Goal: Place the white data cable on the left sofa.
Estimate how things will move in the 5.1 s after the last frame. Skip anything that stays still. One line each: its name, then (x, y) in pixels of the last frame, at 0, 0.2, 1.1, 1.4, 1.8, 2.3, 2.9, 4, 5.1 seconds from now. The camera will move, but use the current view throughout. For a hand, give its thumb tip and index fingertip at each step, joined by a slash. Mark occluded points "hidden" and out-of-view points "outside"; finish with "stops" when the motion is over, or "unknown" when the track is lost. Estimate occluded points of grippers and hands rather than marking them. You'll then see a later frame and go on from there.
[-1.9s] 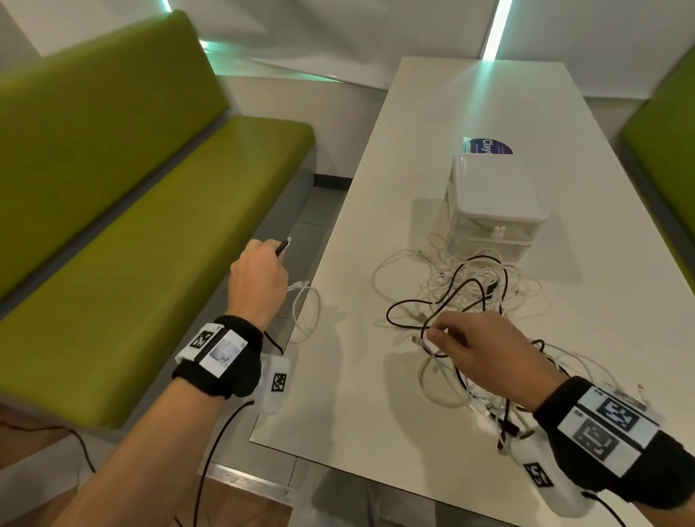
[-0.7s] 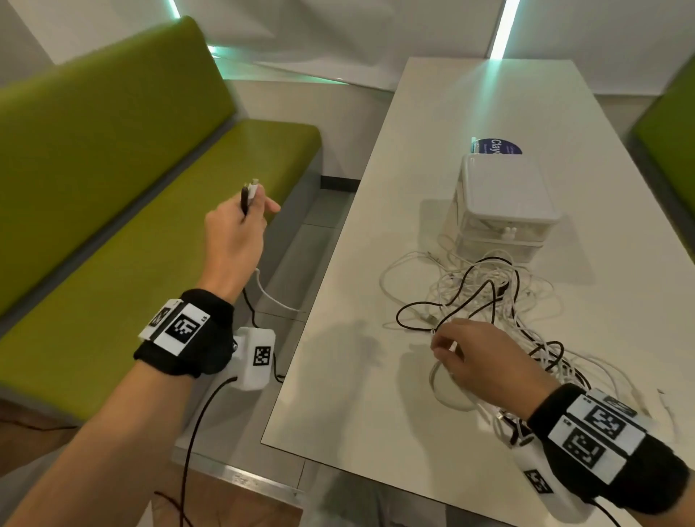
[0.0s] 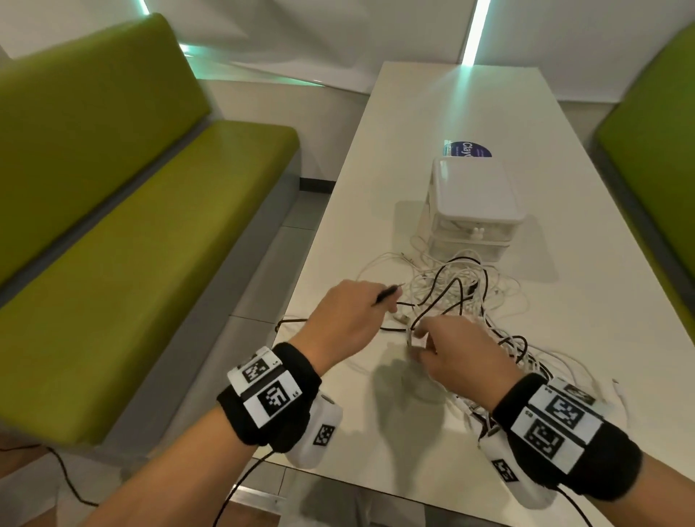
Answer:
bunch of black and white cables: (383, 296) (388, 311) (377, 308) (383, 311) (379, 303) (319, 249) (291, 241) (341, 226) (407, 267)
white data cable: (418, 364) (420, 368) (409, 371) (414, 375) (413, 349) (396, 304) (386, 275) (404, 245) (442, 244)
tangle of white cables: (454, 290) (454, 290) (454, 290) (454, 290) (454, 290) (454, 290) (454, 290) (468, 322) (471, 335)
left hand: (398, 286)/(395, 310) (400, 304)/(387, 335) (419, 311)/(403, 345) (421, 309)/(415, 349) (403, 288)/(421, 332) (344, 227)/(369, 280) (311, 229)/(315, 264) (335, 230)/(347, 241) (421, 269)/(418, 284)
right hand: (411, 343)/(413, 337) (402, 353)/(411, 351) (407, 330)/(396, 325) (408, 341)/(387, 323) (400, 336)/(398, 311) (448, 288)/(464, 321) (453, 306)/(466, 336) (440, 253)/(438, 281) (428, 272)/(440, 300)

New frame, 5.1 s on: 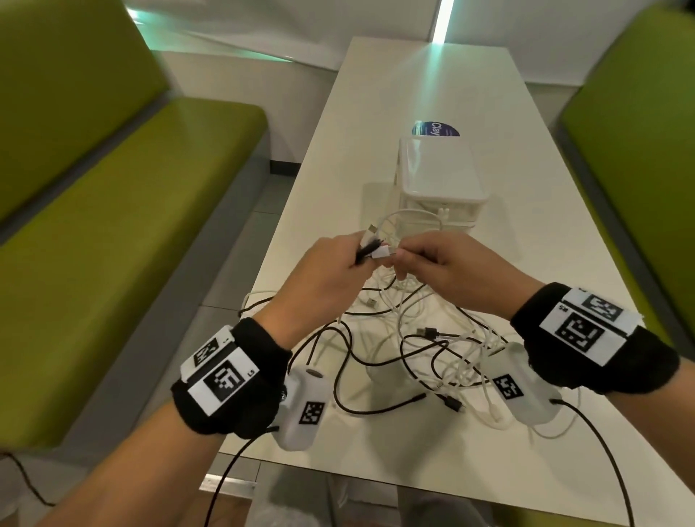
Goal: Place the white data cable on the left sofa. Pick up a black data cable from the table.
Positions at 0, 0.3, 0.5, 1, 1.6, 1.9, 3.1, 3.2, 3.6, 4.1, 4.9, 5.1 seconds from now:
bunch of black and white cables: (368, 248) (311, 205) (214, 182) (161, 192) (238, 214) (208, 196) (182, 191) (185, 205) (196, 204) (218, 215) (144, 206) (153, 216)
white data cable: (402, 223) (344, 222) (289, 221) (246, 220) (277, 247) (261, 252) (215, 215) (221, 216) (243, 222) (298, 217) (201, 211) (196, 219)
tangle of white cables: (424, 315) (404, 313) (404, 313) (404, 313) (404, 276) (408, 276) stops
left hand: (382, 250)/(379, 266) (325, 200)/(321, 218) (230, 178)/(216, 193) (177, 185)/(183, 204) (258, 217)/(263, 239) (239, 209)/(240, 223) (195, 191)/(197, 215) (197, 204)/(201, 232) (222, 203)/(228, 229) (239, 211)/(259, 228) (156, 198)/(157, 216) (156, 211)/(161, 222)
right hand: (389, 253)/(401, 282) (382, 258)/(365, 238) (375, 255)/(360, 223) (368, 330)/(372, 335) (391, 302)/(381, 258) (403, 302)/(402, 263) (393, 290)/(389, 290) (391, 292)/(388, 295) (335, 260)/(335, 241) (327, 190)/(334, 236) (249, 252)/(239, 197) (249, 256)/(243, 218)

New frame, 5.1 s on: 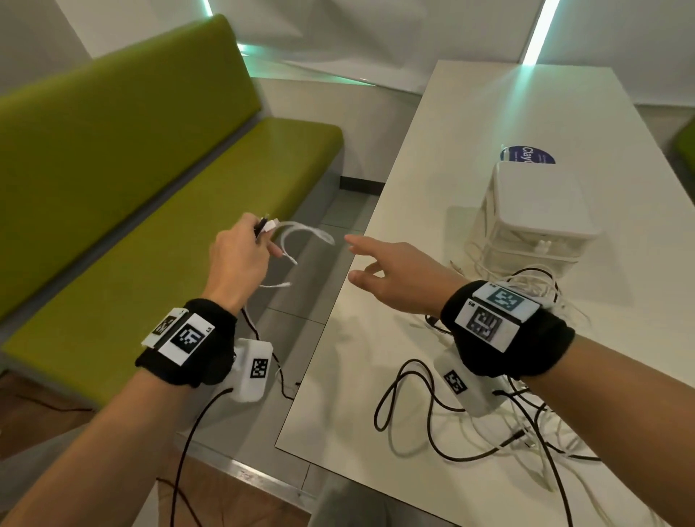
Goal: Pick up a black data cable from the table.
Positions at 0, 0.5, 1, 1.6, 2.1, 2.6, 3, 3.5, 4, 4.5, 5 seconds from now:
bunch of black and white cables: (264, 228) (342, 255) (422, 305) (439, 314) (450, 306) (434, 297) (401, 289) (356, 270) (415, 277) (352, 216) (461, 226)
white data cable: hidden (457, 346) (460, 346) (475, 312) (479, 313) (453, 313) (455, 335) (393, 324) (449, 292) (455, 232) (494, 256)
black data cable: (426, 402) (426, 402) (426, 402) (426, 402) (426, 402) (421, 392) (448, 411) stops
tangle of white cables: (513, 296) (513, 296) (513, 296) (513, 296) (513, 296) (513, 296) (513, 296) (513, 296) (542, 345) (537, 322) (530, 318)
left hand: (267, 224)/(270, 234) (357, 244)/(364, 275) (427, 302)/(431, 320) (434, 308)/(465, 295) (452, 314)/(469, 295) (430, 297)/(458, 299) (428, 278)/(429, 331) (387, 242)/(381, 304) (428, 270)/(456, 257) (355, 213)/(369, 234) (460, 205)/(508, 141)
right hand: (348, 273)/(343, 236) (418, 286)/(407, 290) (451, 344)/(461, 335) (475, 298)/(481, 319) (493, 290)/(480, 316) (465, 441)/(454, 409) (469, 357)/(464, 337) (394, 326)/(413, 343) (459, 282)/(464, 303) (532, 245)/(527, 270) (514, 226)/(528, 247)

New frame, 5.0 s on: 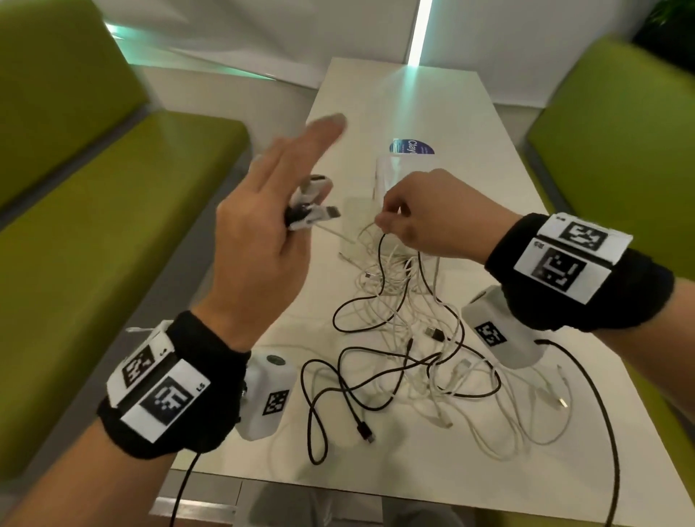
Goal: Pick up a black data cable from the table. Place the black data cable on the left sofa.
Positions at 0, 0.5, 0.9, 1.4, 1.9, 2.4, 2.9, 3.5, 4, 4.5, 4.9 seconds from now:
bunch of black and white cables: (306, 210) (316, 221) (180, 207) (62, 214) (136, 252) (264, 304) (282, 296) (247, 254) (251, 261) (251, 264) (243, 261)
white data cable: (345, 237) (351, 212) (268, 205) (153, 222) (192, 303) hidden hidden hidden hidden hidden hidden
black data cable: (350, 391) (350, 391) (350, 391) (350, 391) (350, 391) (330, 401) (333, 370) (308, 343) (307, 357) (309, 360) (314, 352)
tangle of white cables: (400, 291) (398, 291) (395, 299) (395, 278) stops
left hand: (302, 190)/(333, 127) (307, 225)/(330, 232) (188, 208)/(215, 216) (63, 213)/(93, 223) (133, 246)/(149, 258) (261, 300)/(278, 309) (300, 295)/(275, 312) (269, 242)/(261, 275) (272, 252)/(272, 272) (270, 254)/(280, 269) (260, 250)/(275, 258)
right hand: (375, 209)/(391, 227) (364, 210)/(367, 240) (321, 233)/(321, 251) (255, 255)/(235, 233) (279, 290)/(271, 293) (340, 407)/(320, 390) (364, 343)/(351, 346) (353, 349)/(377, 368) (354, 329)/(353, 308) (349, 330)/(344, 322) (361, 327)/(377, 326)

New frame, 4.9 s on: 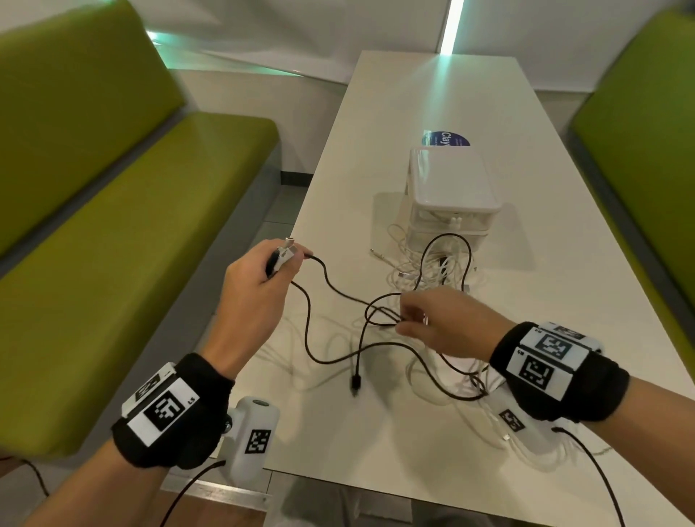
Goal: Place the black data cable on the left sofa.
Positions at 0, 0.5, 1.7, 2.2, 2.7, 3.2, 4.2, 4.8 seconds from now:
bunch of black and white cables: (279, 259) (305, 262) (306, 245) (301, 260) (285, 253) (277, 254) (334, 272) (379, 309)
black data cable: (347, 350) (364, 363) (355, 352) (343, 371) (337, 376) (348, 271) (373, 286) (288, 294)
left hand: (296, 248)/(311, 256) (314, 255)/(319, 268) (319, 241)/(332, 241) (327, 247)/(356, 281) (304, 243)/(325, 274) (272, 254)/(285, 270) (330, 271)/(340, 294) (379, 309)/(395, 294)
right hand: (396, 326)/(412, 326) (412, 276)/(419, 294) (437, 287)/(426, 283) (322, 333)/(312, 263) (363, 377)/(368, 369) (401, 284)/(411, 315) (403, 300)/(419, 330) (394, 288)/(413, 299)

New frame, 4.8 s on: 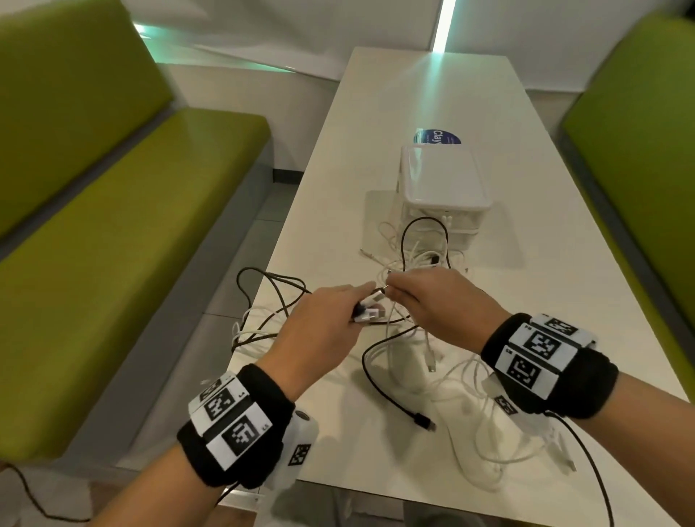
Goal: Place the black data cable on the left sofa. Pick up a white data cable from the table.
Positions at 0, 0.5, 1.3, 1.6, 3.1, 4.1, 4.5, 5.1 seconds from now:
bunch of black and white cables: (368, 309) (308, 276) (192, 244) (152, 234) (338, 273) (350, 283) (274, 263) (393, 305)
black data cable: (277, 293) (346, 286) (232, 275) (186, 298) (264, 320) (275, 330) (280, 327) (287, 323)
black data cable: (403, 261) (403, 261) (403, 261) (403, 261) (413, 296) (424, 338) (413, 325) (434, 332)
tangle of white cables: (421, 267) (421, 267) (421, 267) (421, 267) (421, 267) (423, 314) (410, 324) (414, 310)
left hand: (368, 309)/(385, 293) (303, 280)/(317, 291) (191, 257)/(208, 269) (143, 249)/(170, 253) (370, 264)/(379, 254) (361, 266)/(368, 330) (291, 247)/(294, 300) (426, 315)/(407, 314)
right hand: (383, 287)/(402, 298) (373, 298)/(379, 321) (395, 299)/(383, 306) (377, 320)/(368, 326) (386, 296)/(392, 327) (401, 339)/(413, 358) (399, 321)/(419, 343) (412, 308)/(419, 328)

